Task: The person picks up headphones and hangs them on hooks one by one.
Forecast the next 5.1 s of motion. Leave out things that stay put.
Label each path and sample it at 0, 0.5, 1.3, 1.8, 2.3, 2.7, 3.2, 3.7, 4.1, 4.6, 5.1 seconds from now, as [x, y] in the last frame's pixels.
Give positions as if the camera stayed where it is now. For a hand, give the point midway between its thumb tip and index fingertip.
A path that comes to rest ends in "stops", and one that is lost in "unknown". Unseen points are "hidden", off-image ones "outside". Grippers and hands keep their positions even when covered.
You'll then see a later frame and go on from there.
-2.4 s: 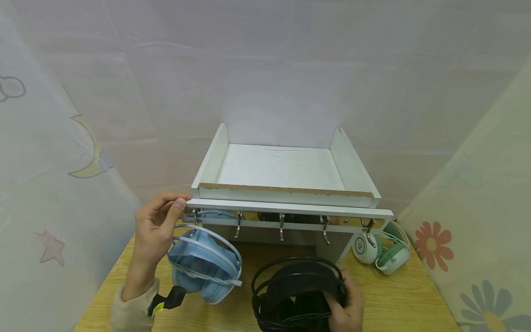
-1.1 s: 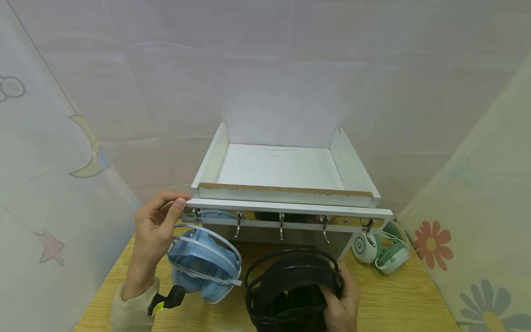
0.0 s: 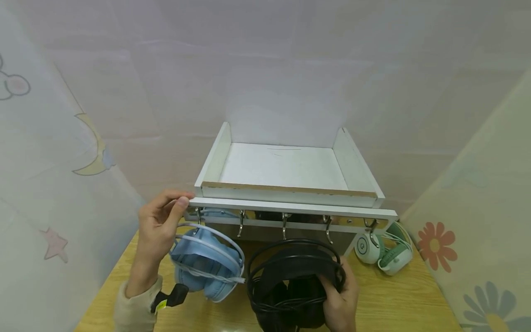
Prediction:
black headphones: [294, 284] [294, 282] [292, 278] [290, 278] [289, 277] [288, 277] stops
right hand: [325, 267] [326, 265] [323, 263] [321, 261] [319, 259] [317, 259] [317, 260] [317, 261] [316, 259] [314, 255] [312, 256]

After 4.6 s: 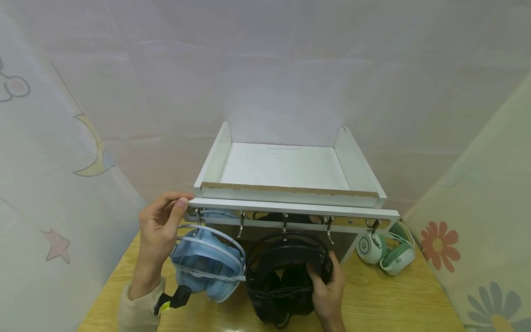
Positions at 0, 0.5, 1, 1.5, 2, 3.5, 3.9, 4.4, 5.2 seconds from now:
right hand: [315, 256] [313, 257] [315, 253] [316, 252] [321, 255] [360, 269] [374, 267] [394, 259] [406, 243]

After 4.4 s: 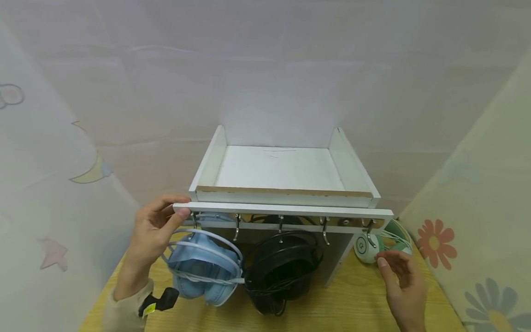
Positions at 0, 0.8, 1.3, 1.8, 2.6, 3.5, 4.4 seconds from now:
right hand: [391, 258] [402, 242] [405, 235] [413, 229] [408, 229] [414, 230] [413, 234]

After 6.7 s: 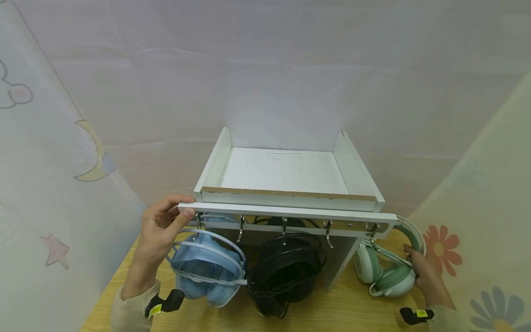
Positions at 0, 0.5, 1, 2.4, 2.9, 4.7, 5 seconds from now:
green and white headphones: [390, 262] [390, 263] [391, 265] [398, 271] [404, 273] hidden [427, 290]
right hand: [411, 247] [418, 246] [422, 248] [431, 255] [441, 264] unknown

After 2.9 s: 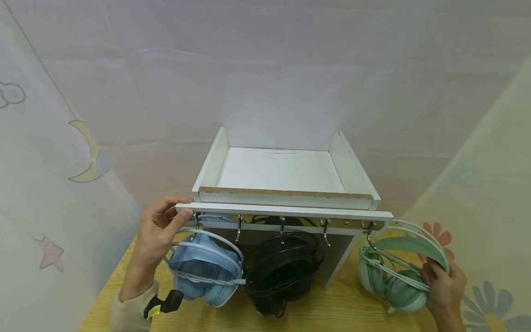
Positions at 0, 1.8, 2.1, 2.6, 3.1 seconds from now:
green and white headphones: [400, 270] hidden [422, 286] hidden hidden

